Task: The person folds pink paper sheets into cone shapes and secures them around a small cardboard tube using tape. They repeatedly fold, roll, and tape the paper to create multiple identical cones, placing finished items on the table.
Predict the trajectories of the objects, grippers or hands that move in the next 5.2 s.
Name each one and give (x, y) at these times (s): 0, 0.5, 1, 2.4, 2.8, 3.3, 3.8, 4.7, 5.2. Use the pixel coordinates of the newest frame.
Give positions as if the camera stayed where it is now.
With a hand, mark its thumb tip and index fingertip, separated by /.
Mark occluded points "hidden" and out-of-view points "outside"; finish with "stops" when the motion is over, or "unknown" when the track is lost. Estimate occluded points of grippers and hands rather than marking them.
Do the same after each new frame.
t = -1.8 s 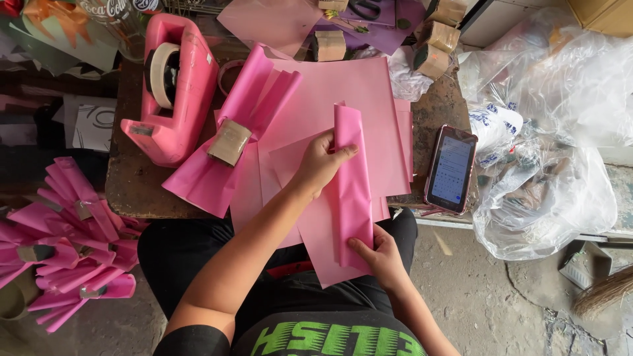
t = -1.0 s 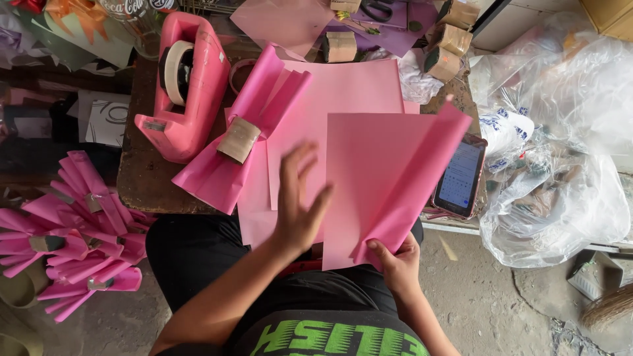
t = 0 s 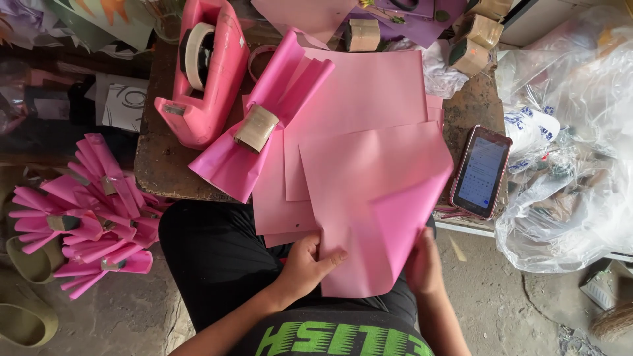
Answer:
large pink paper sheet: (371, 206) (358, 162) (319, 138) stops
pink paper wrap with taped tube: (256, 128) (256, 128) (263, 133) (295, 140) (294, 140) (294, 140) (294, 140) (280, 130) (284, 130)
stack of small pink papers: (435, 109) (435, 109) (435, 109) (435, 109) (435, 109) (435, 109) (402, 103) (380, 90) (375, 100)
left hand: (345, 254)/(338, 250) (299, 170)/(267, 141) (294, 152)/(248, 100) (294, 146)/(277, 115) (292, 145)/(276, 114) (292, 145)/(276, 114) (292, 145)/(276, 115) (275, 130)/(257, 104) (279, 130)/(259, 103)
right hand: (419, 228)/(403, 225) (372, 221)/(385, 195) (368, 211)/(381, 188) (426, 111)/(436, 95) (429, 120)/(425, 97) (417, 111)/(440, 91) (425, 117)/(423, 97) (429, 106)/(436, 99) (390, 176)/(422, 162)

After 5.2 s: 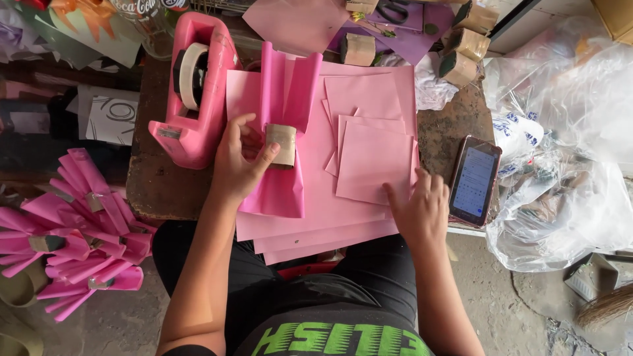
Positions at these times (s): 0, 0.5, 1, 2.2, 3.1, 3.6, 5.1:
small pink paper square: (375, 163) (379, 167) (395, 166) (392, 161) (353, 195) (355, 195) (352, 201)
left hand: (275, 145)/(254, 119) (342, 214)/(342, 193) (358, 218)/(360, 184) (373, 214)/(352, 172) (360, 209)/(355, 201) (363, 207)/(360, 202) (373, 211)/(372, 207)
right hand: (386, 186)/(417, 172) (412, 181)/(415, 188) (425, 178)/(436, 182) (435, 184)/(420, 175) (384, 211)/(381, 217) (370, 223)/(401, 210) (366, 234)/(378, 217)

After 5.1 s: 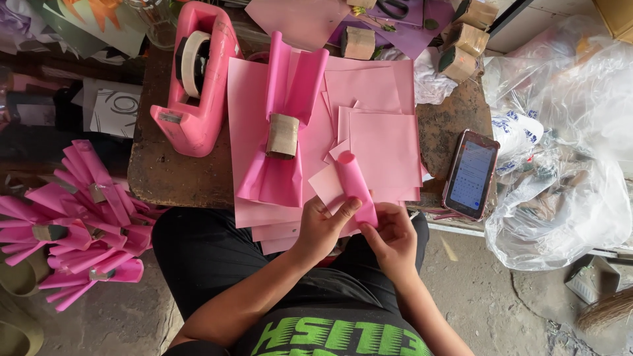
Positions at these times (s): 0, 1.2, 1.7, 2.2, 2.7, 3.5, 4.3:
pink paper wrap with taped tube: (283, 135) (280, 128) (326, 235) (317, 255) (321, 256) stops
small pink paper square: (348, 191) (361, 183) (376, 184) (345, 195) (348, 198) (348, 201) (360, 198)
left hand: (368, 199)/(367, 195) (288, 125)/(261, 95) (330, 244)/(310, 201) (321, 260)/(301, 234) (323, 260)/(303, 236) (326, 260)/(303, 237) (327, 280)/(302, 248)
right hand: (361, 225)/(374, 208) (360, 220)/(366, 221) (360, 220)/(363, 223) (329, 230)/(332, 233) (331, 234)/(336, 237) (335, 246)/(334, 236) (336, 250)/(341, 244)

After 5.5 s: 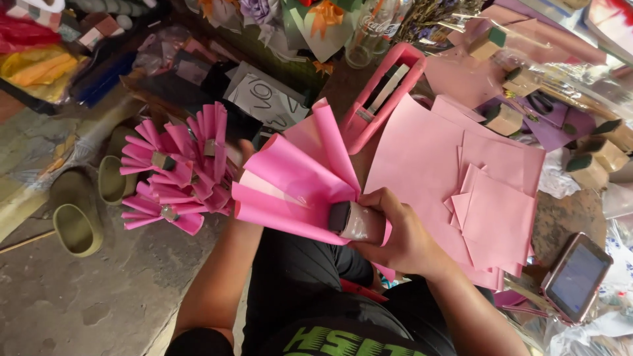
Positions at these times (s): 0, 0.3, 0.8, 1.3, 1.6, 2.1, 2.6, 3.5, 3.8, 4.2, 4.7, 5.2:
pink paper wrap with taped tube: (354, 221) (366, 209) (389, 209) (370, 230) (366, 242) (406, 224) (404, 251) (410, 272) (414, 271) (415, 274) (419, 276) (402, 247)
small pink paper square: (328, 143) (356, 130) (402, 136) (353, 159) (326, 185) (453, 166) (451, 200) (445, 227) (456, 228) (460, 229) (467, 228) (401, 183)
left hand: (239, 169)/(269, 138) (331, 195)/(333, 173) (365, 208)/(360, 191) (314, 218)/(319, 211) (286, 172)/(300, 154) (407, 252)/(398, 210) (404, 265)/(405, 230) (415, 269)/(408, 247) (414, 275)/(404, 250) (416, 286)/(413, 258) (420, 292)/(421, 258) (409, 264)/(393, 228)
right hand: (354, 248)/(363, 205) (362, 236)/(376, 194) (382, 247)/(395, 208) (373, 253)/(383, 216) (372, 259)/(371, 227) (386, 248)/(426, 223) (422, 240)/(423, 236) (427, 263)/(425, 264) (429, 266)/(427, 263) (431, 270)/(432, 270) (433, 273)/(433, 276) (403, 266)/(421, 235)

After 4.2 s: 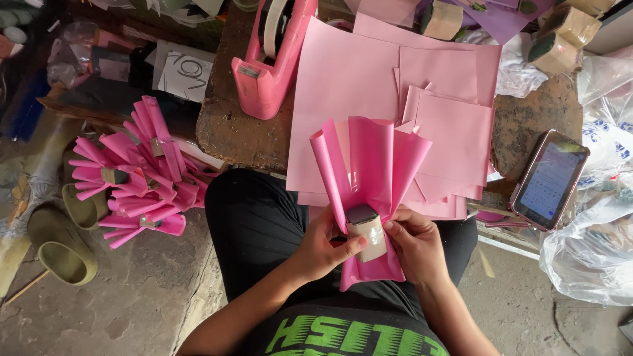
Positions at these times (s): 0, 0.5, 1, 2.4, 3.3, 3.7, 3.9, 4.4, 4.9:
pink paper wrap with taped tube: (366, 230) (368, 232) (341, 207) (263, 158) (270, 157) (249, 171) (263, 170) (321, 164) (380, 146)
small pink paper square: (408, 168) (411, 166) (323, 138) (224, 85) (234, 76) (200, 87) (219, 88) (288, 73) (407, 38)
left hand: (364, 244)/(360, 215) (364, 252)/(361, 215) (343, 227)/(326, 191) (219, 217)/(231, 227) (226, 172)/(220, 147) (250, 103)/(252, 76) (236, 119)/(244, 115) (251, 154)/(248, 152) (316, 176)/(320, 172)
right hand: (385, 220)/(386, 219) (382, 225)/(384, 228) (340, 230)/(349, 193) (247, 180)/(265, 154) (240, 192)/(257, 149) (215, 207)/(230, 158) (230, 205)/(246, 157) (287, 215)/(303, 159) (347, 180)/(381, 143)

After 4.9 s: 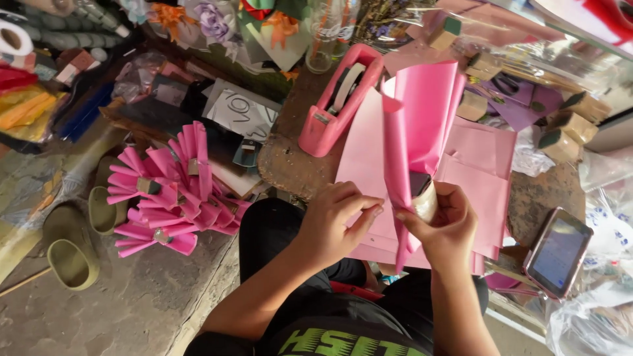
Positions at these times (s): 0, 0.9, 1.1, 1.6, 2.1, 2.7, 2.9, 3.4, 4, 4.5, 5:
pink paper wrap with taped tube: (418, 196) (416, 228) (402, 232) (395, 233) (396, 252) (361, 158) (375, 155) (368, 156) stops
small pink paper square: (451, 114) (486, 230) (485, 225) (477, 226) (477, 234) (412, 138) (422, 131) stops
small pink paper square: (481, 198) (481, 198) (481, 198) (481, 198) (481, 198) (471, 197) (462, 198) (457, 206) stops
left hand: (380, 208)/(384, 205) (426, 240)/(427, 204) (425, 241)/(408, 207) (428, 240)/(403, 205) (425, 261)/(405, 227) (394, 157)/(365, 139) (427, 178)/(411, 137) (435, 251)/(441, 227) (436, 246)/(439, 228) (438, 246)/(442, 225) (435, 254)/(437, 228)
right hand: (395, 219)/(427, 192) (527, 225)/(506, 201) (570, 244)/(530, 206) (455, 240)/(455, 215) (465, 218)/(483, 214) (437, 233)/(451, 216) (447, 234)/(447, 230) (566, 250)/(568, 238) (592, 249)/(594, 227) (590, 263)/(583, 259) (600, 279)/(595, 273)

